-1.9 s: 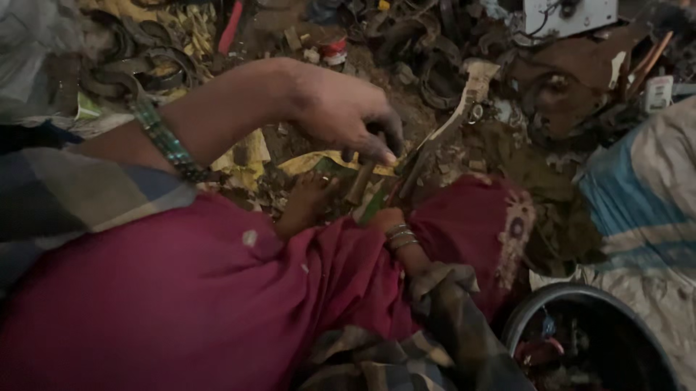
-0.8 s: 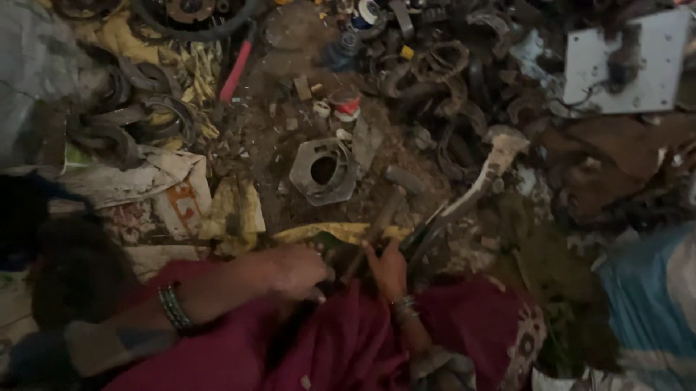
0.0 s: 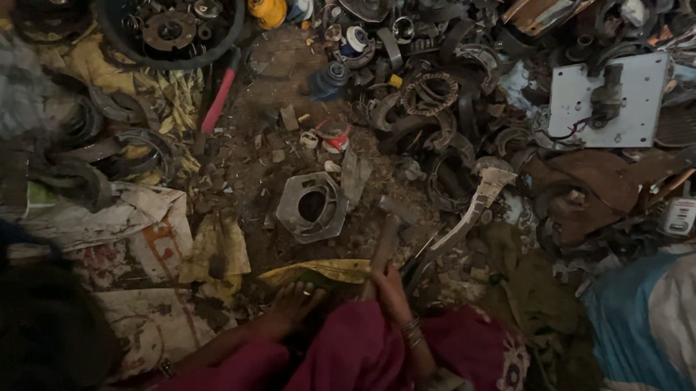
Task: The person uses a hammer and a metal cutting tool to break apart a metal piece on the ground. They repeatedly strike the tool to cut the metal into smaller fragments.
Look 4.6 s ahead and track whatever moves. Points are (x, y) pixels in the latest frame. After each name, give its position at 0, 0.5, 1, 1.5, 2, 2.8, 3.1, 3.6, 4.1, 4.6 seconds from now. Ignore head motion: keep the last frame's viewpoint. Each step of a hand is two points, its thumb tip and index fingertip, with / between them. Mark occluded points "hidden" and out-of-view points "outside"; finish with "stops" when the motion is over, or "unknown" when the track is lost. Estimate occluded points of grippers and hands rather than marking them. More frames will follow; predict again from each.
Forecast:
wooden-handled hammer: (385, 243) (385, 244) (396, 240) (391, 245) (390, 252) (394, 249) (386, 249) (411, 239) (450, 245) (405, 243)
left hand: (310, 320)/(323, 288) (305, 345)/(318, 317) (316, 346)/(321, 322) (319, 347)/(317, 330) (323, 351)/(318, 340) (312, 256)/(307, 231) (318, 238)/(308, 207) (307, 243)/(306, 233) (307, 244)/(307, 242) (306, 246)/(306, 235)
right hand: (368, 267)/(372, 264) (400, 253)/(376, 251) (407, 253)/(381, 252) (401, 249)/(377, 249) (393, 256)/(382, 260) (382, 263)/(383, 272) (361, 279)/(362, 272) (366, 277)/(377, 268) (384, 277)/(400, 262) (371, 284)/(381, 275)

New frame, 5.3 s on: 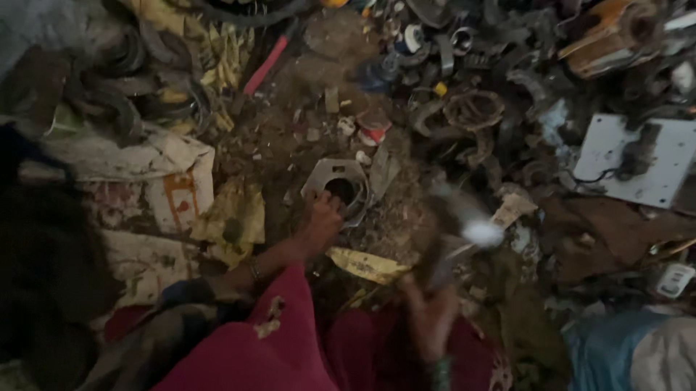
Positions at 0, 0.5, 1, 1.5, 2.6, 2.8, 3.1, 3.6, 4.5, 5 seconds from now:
wooden-handled hammer: (447, 245) (399, 241) (384, 230) (495, 262) (418, 242) (501, 259) (376, 245) (543, 303) (373, 242) (515, 259)
left hand: (332, 224)/(331, 221) (323, 228)/(322, 217) (321, 232)/(322, 226) (332, 221)/(334, 209) (325, 220)/(331, 208) (339, 217)/(339, 206) (334, 217)/(335, 209) (339, 215)/(339, 206) (325, 222)/(330, 209) (326, 223)/(327, 216)
right hand: (408, 279)/(419, 275) (376, 272)/(388, 261) (372, 260)/(380, 254) (429, 278)/(442, 266) (398, 277)/(409, 277) (443, 283)/(455, 273) (365, 283)/(374, 271) (454, 296)/(459, 286) (372, 282)/(379, 276) (445, 273)/(450, 262)

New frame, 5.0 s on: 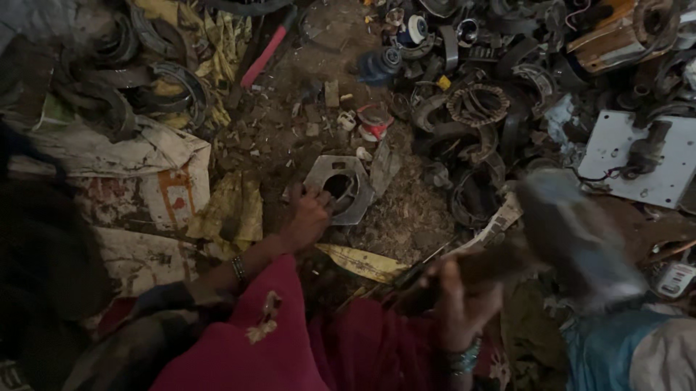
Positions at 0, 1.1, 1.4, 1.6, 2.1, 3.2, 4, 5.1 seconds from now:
wooden-handled hammer: (520, 258) (411, 252) (401, 254) stops
curved metal cutting blade: (487, 230) (487, 230) (485, 237) (483, 237) (484, 243) (477, 192) (503, 268) (596, 330)
curved scrap metal piece: (345, 199) (342, 196) (347, 201) (344, 202) (344, 183) (343, 195) (343, 199) (347, 200)
left hand: (326, 218)/(327, 211) (330, 220)/(333, 194) (341, 217)/(337, 195) (340, 210)/(337, 189) (327, 198)/(333, 171) (330, 191)/(331, 183) (319, 207)/(334, 185) (320, 208)/(339, 184)
right hand: (447, 271)/(452, 260) (382, 272)/(383, 277) (418, 276)/(445, 273) (415, 273)/(438, 274) (443, 275)/(433, 272) (406, 275)/(415, 263) (393, 262)/(410, 249) (434, 263)/(452, 251)

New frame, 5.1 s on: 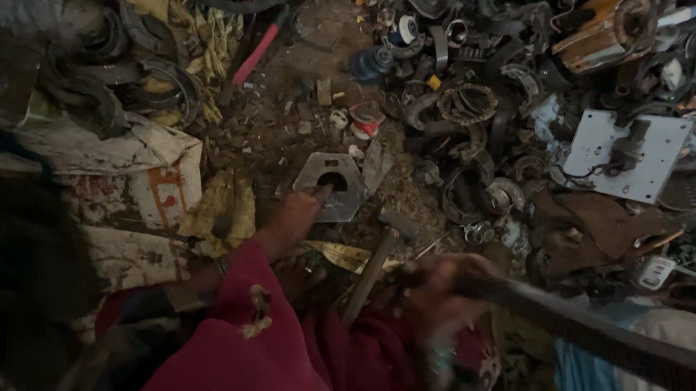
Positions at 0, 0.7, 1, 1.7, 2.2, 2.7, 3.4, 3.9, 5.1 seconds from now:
wooden-handled hammer: (380, 256) (380, 256) (380, 256) (413, 254) (478, 218) (471, 218) (465, 231) stops
curved metal cutting blade: (576, 320) (380, 195) (367, 200) (367, 200) (367, 200) (367, 200) (369, 202) (376, 200) (383, 202)
left hand: (309, 208)/(328, 184) (310, 203)/(329, 176) (307, 203)/(326, 181) (301, 204)/(324, 180) (301, 206)/(321, 180) (295, 206)/(320, 179) (321, 207)/(329, 177) (309, 208)/(329, 183) (314, 204)/(332, 179)
right hand: (422, 260)/(440, 248) (355, 231)/(359, 228) (370, 250)/(378, 239) (375, 276)/(378, 274) (454, 238)/(467, 230) (457, 248)/(479, 234) (346, 257)/(363, 246) (358, 249)/(361, 240) (368, 263)/(370, 263)

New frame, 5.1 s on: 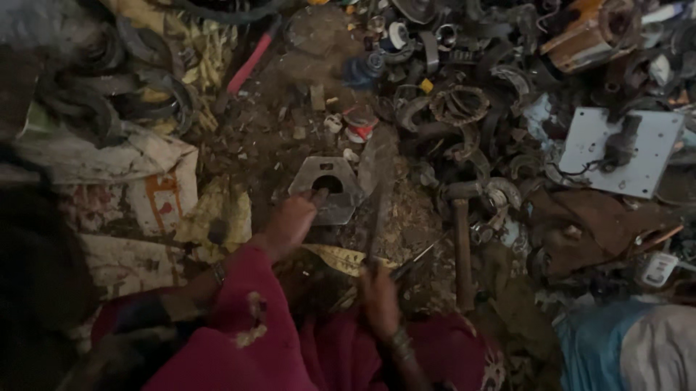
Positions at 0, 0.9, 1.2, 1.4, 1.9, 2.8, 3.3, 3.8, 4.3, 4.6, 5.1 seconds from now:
curved metal cutting blade: (378, 206) (556, 262) (387, 220) (556, 270) (474, 183) (520, 239) (551, 278) (576, 271) (496, 195) (517, 223) (556, 272)
left hand: (308, 210)/(326, 184) (307, 232)/(315, 194) (302, 216)/(305, 208) (305, 213)/(315, 191) (306, 214)/(305, 212) (304, 219)/(311, 200) (311, 218)/(316, 207) (309, 212)/(319, 193) (308, 213)/(316, 193) (306, 213)/(313, 196) (305, 223)/(313, 204)
right hand: (364, 269)/(367, 268) (419, 283)/(416, 273) (373, 276)/(375, 276) (448, 285)/(439, 273) (408, 268)/(408, 266) (366, 280)/(370, 275) (411, 269)/(412, 263) (438, 284)/(434, 282) (414, 270)/(421, 267) (365, 270)/(372, 265) (408, 269)/(410, 267)

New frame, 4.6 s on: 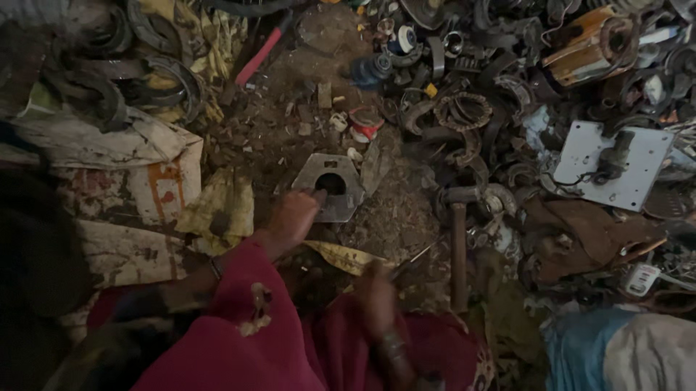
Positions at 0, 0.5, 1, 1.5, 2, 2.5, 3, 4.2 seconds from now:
curved metal cutting blade: (517, 224) (553, 273) (392, 201) (382, 214) stops
curved scrap metal piece: (334, 202) (332, 201) (317, 192) (320, 201) (338, 203) (366, 206) (319, 199) (336, 209)
left hand: (307, 207)/(314, 190) (306, 217)/(314, 198) (303, 217)/(305, 191) (323, 229)/(310, 181) (368, 247)/(391, 230) (372, 237)/(390, 225) (320, 218)/(305, 179) (316, 223)/(325, 204)
right hand: (364, 265)/(371, 261) (407, 266)/(409, 264) (365, 256)/(368, 256) (366, 255)/(368, 263) (359, 265)/(378, 251) (360, 265)/(374, 258) (369, 254)/(370, 259) (360, 256)/(362, 255)

